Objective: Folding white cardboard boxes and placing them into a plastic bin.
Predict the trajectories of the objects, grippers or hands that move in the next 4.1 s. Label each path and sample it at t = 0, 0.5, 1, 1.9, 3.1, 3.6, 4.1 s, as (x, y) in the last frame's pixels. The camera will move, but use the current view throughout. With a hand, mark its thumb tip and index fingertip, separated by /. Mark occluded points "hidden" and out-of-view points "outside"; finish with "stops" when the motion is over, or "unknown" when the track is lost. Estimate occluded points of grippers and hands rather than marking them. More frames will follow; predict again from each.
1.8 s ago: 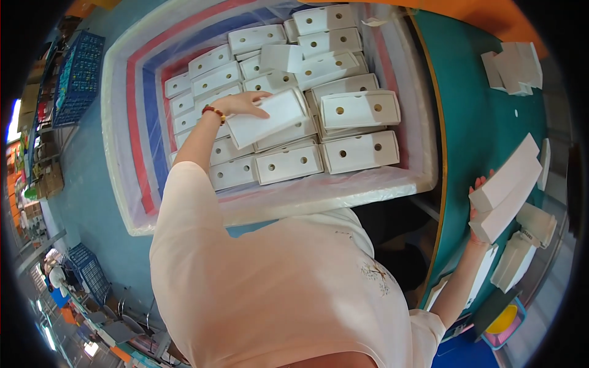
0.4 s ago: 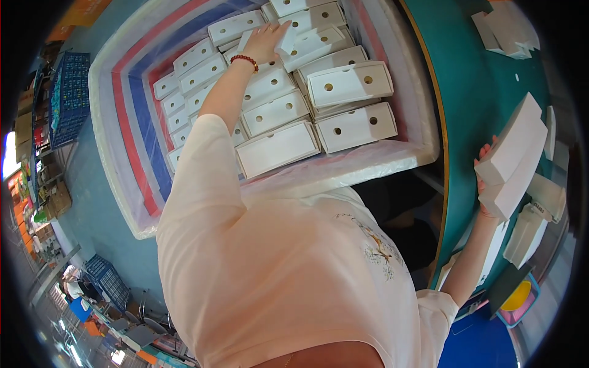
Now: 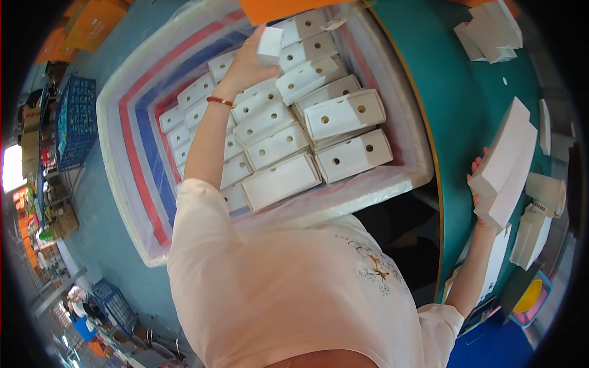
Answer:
white cardboard box with one open hole: (270, 46) (304, 74) (301, 68) (295, 70) (368, 71) (353, 98) (513, 143)
small bunch of white cardboard boxes: (503, 163) (499, 159) (499, 160) (497, 157) (494, 173) (496, 179) (557, 208)
left hand: (277, 68)/(268, 28) (309, 55)/(310, 48) (285, 55)/(268, 50) (270, 77)/(267, 80) (391, 128)/(380, 130) (347, 147)/(338, 151) (468, 182)/(482, 170)
right hand: (511, 174)/(488, 148) (510, 175)/(485, 148) (511, 176)/(485, 148) (509, 173)/(487, 147) (501, 195)/(486, 179) (506, 191)/(508, 178) (553, 209)/(553, 194)

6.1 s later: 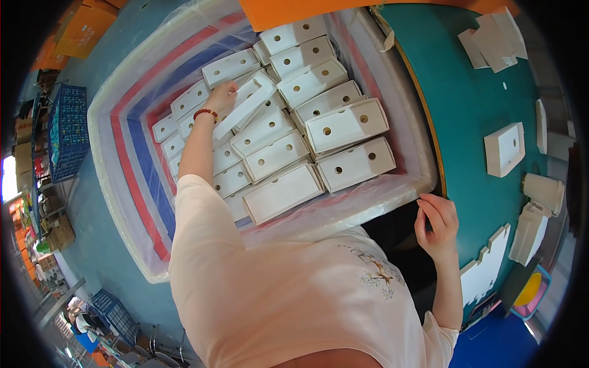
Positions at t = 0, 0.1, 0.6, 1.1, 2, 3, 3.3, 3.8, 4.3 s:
stack of white cardboard boxes: (497, 39) (497, 39) (497, 39) (497, 39) (497, 39) (497, 39) (497, 39) (516, 44) (251, 79)
left hand: (235, 93)/(237, 89) (233, 94)/(235, 89) (232, 102)/(233, 95) (227, 88)/(230, 81) (253, 113)/(244, 77) (319, 128)/(322, 86) unknown
right hand: (425, 211)/(423, 203) (425, 211)/(423, 203) (424, 211)/(422, 204) (423, 210)/(422, 203) (421, 211)/(419, 203) (428, 210)/(428, 205) (441, 197)/(436, 195) (437, 199)/(435, 197) (444, 193)/(440, 191)

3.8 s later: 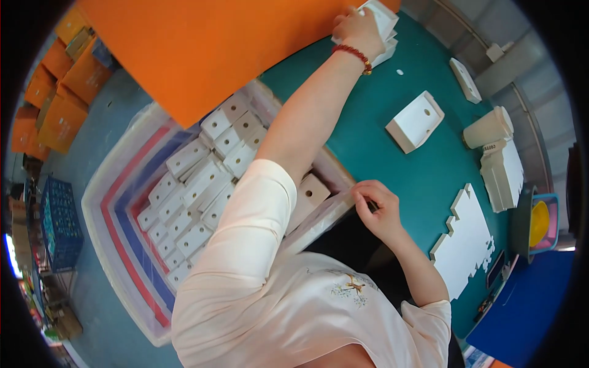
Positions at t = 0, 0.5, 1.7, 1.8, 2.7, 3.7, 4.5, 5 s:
stack of white cardboard boxes: (375, 28) (187, 165) (230, 219) (236, 223) stops
white two-hole cardboard box: hidden (308, 107) (288, 176) (288, 176) (291, 177) (291, 179) (250, 201) (201, 185)
white two-hole cardboard box: hidden hidden (185, 168) (185, 168) (200, 191) (211, 202) (194, 205) (194, 205)
left hand: (377, 43)/(361, 10) (186, 212)/(161, 175) (222, 244)/(218, 229) (220, 238)/(220, 228) (216, 196)/(212, 192) (227, 210)/(226, 208) (242, 199)/(241, 179) (184, 192)/(181, 189)
right hand: (357, 197)/(354, 196) (364, 190)/(360, 190) (358, 190)/(354, 190) (346, 190)/(342, 186) (323, 188)/(325, 173) (322, 185)/(327, 171) (299, 187)/(294, 180) (318, 198)/(313, 185)

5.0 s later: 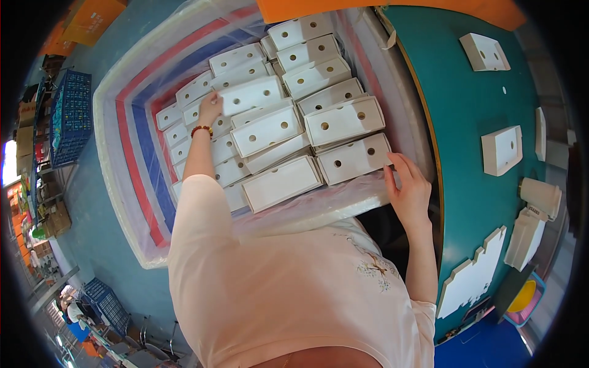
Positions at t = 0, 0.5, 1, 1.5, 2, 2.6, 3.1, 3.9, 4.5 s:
white two-hole cardboard box: (250, 96) (259, 97) (268, 97) (268, 97) (268, 97) (261, 110) (262, 101) stops
white two-hole cardboard box: (267, 129) (267, 129) (267, 129) (277, 117) (275, 124) stops
white two-hole cardboard box: (239, 75) (239, 75) (239, 75) (239, 75) (239, 75) (239, 75) (239, 75) (272, 56) (227, 48)
left hand: (222, 97)/(219, 92) (253, 112)/(251, 112) (254, 114)/(252, 108) (257, 102)/(259, 97) (265, 127)/(264, 118) (254, 128)/(250, 127) (260, 126)/(257, 117) (268, 76)/(266, 74) (222, 62)/(222, 61)

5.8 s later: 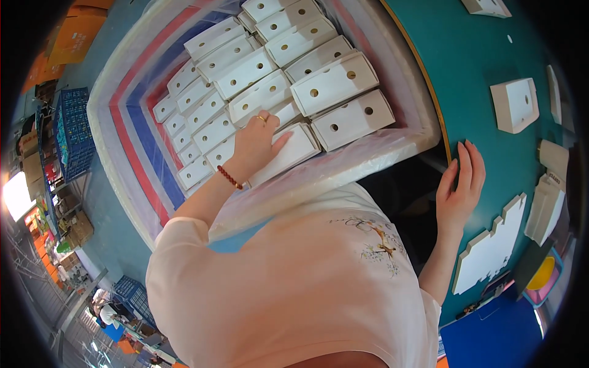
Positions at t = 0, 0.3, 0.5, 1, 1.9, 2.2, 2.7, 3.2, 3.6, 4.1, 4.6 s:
white cardboard box with two punch-out holes: (287, 152) (278, 154) (287, 116) (522, 242) (514, 249) (516, 258) (517, 257) (524, 258) (522, 238) (521, 242) (520, 229)
left hand: (286, 129)/(274, 129) (255, 139)/(257, 133) (248, 94)/(246, 89) (517, 238)/(528, 226) (517, 245)/(526, 252) (523, 255)/(526, 255) (529, 251)/(528, 246) (529, 261)/(529, 248) (525, 233)/(524, 222) (523, 242)/(523, 229) (524, 229)/(524, 214)
right hand: (459, 162)/(462, 144) (449, 166)/(455, 152) (447, 197)/(453, 186) (525, 255)/(531, 234) (523, 250)/(525, 237) (527, 263)/(531, 251) (524, 259)/(526, 256) (524, 258)/(525, 256) (523, 250)/(526, 241) (521, 253)/(524, 245) (519, 253)/(521, 247)

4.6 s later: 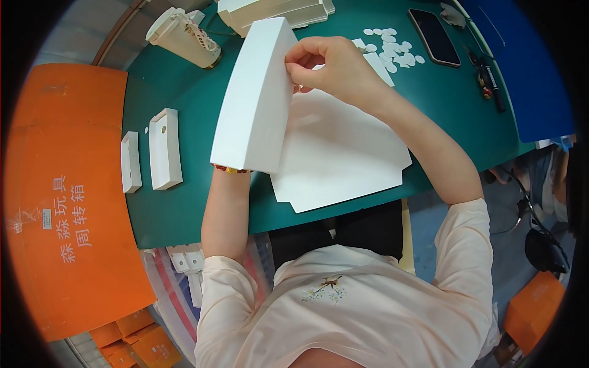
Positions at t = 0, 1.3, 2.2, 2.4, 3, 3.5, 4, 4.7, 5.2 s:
white cardboard box with two punch-out holes: (255, 97) (271, 54) (282, 46) (281, 47) (283, 49) (282, 46) (205, 88) (206, 179) (206, 179)
white cardboard box with one open hole: (166, 149) (166, 149) (166, 149) (166, 149) (166, 149) (166, 149) (166, 149) (166, 149) (193, 79)
left hand: (259, 80)/(265, 71) (297, 86)/(264, 54) (278, 82)/(273, 63) (271, 79)/(268, 63) (274, 80)/(274, 61) (284, 83)/(273, 65) (220, 129)/(207, 106) (165, 177)/(156, 172) (219, 141)/(187, 131)
right hand: (290, 70)/(287, 67) (313, 44)/(295, 37) (290, 66)/(294, 54) (292, 61)/(294, 62) (291, 59)/(290, 55) (295, 56)/(291, 60) (313, 83)/(314, 66) (315, 81)/(302, 69) (251, 104)/(236, 94)

